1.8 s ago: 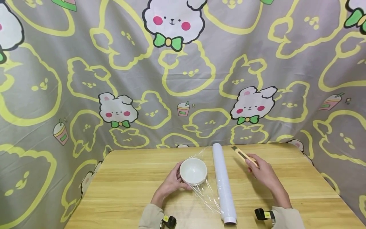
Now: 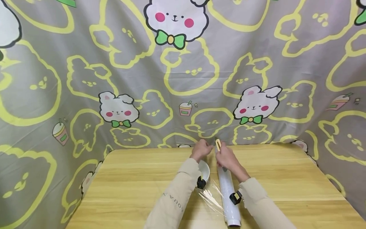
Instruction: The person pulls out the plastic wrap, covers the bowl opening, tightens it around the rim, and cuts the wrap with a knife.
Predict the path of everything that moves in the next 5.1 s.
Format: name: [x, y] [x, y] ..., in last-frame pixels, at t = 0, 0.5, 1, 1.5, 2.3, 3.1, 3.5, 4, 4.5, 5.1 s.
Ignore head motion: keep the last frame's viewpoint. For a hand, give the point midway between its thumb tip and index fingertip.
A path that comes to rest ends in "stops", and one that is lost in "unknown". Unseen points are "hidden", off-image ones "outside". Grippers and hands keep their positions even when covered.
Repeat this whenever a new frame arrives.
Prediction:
yellow utility knife: [219, 147] [219, 148] [218, 147] [218, 147] [219, 149] [219, 158] [219, 162] [220, 167] [221, 172] [222, 179]
right hand: [220, 147] [220, 148] [218, 150] [220, 149] [222, 152] [222, 164] [222, 166] [222, 170] [223, 173] [226, 180]

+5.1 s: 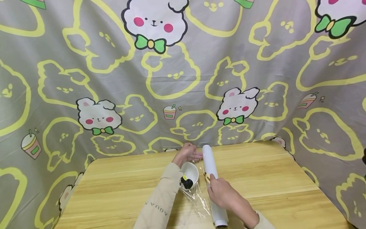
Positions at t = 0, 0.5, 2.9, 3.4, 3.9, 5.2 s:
yellow utility knife: [208, 180] [210, 188] hidden [232, 176] [240, 168] [237, 182]
left hand: [196, 148] [196, 148] [197, 153] [191, 153] [180, 159] [178, 179]
right hand: [211, 181] [213, 190] unknown

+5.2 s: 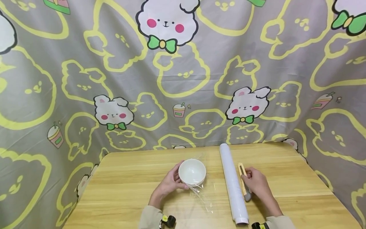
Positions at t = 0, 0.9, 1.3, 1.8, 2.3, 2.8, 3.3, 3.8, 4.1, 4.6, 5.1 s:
yellow utility knife: [244, 181] [234, 175] stops
right hand: [245, 174] [220, 166] [209, 176] [207, 179] [207, 182] [207, 194] [207, 197] [209, 193] stops

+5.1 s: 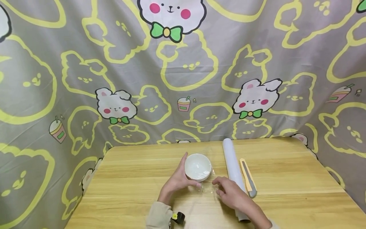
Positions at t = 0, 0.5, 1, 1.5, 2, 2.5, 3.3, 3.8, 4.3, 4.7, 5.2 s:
right hand: [215, 190] [226, 183] [216, 163] [212, 163] [213, 159] [213, 158] [213, 164] [211, 158] [212, 157] [209, 155] [210, 153]

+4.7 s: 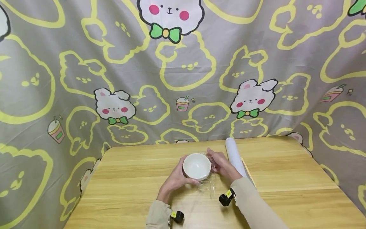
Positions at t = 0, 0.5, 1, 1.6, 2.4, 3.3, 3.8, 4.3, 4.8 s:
right hand: [208, 154] [209, 152] [208, 154] [210, 155] [211, 160] [215, 154] [197, 150] [205, 150] [211, 160]

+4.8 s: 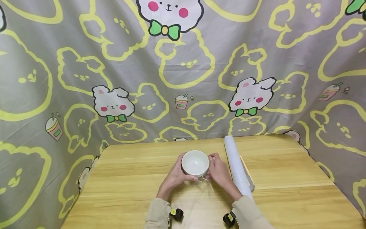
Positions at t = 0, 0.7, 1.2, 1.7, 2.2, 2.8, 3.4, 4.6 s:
right hand: [210, 158] [212, 161] [210, 164] [209, 174] [204, 181] [206, 188] [204, 183] [209, 151]

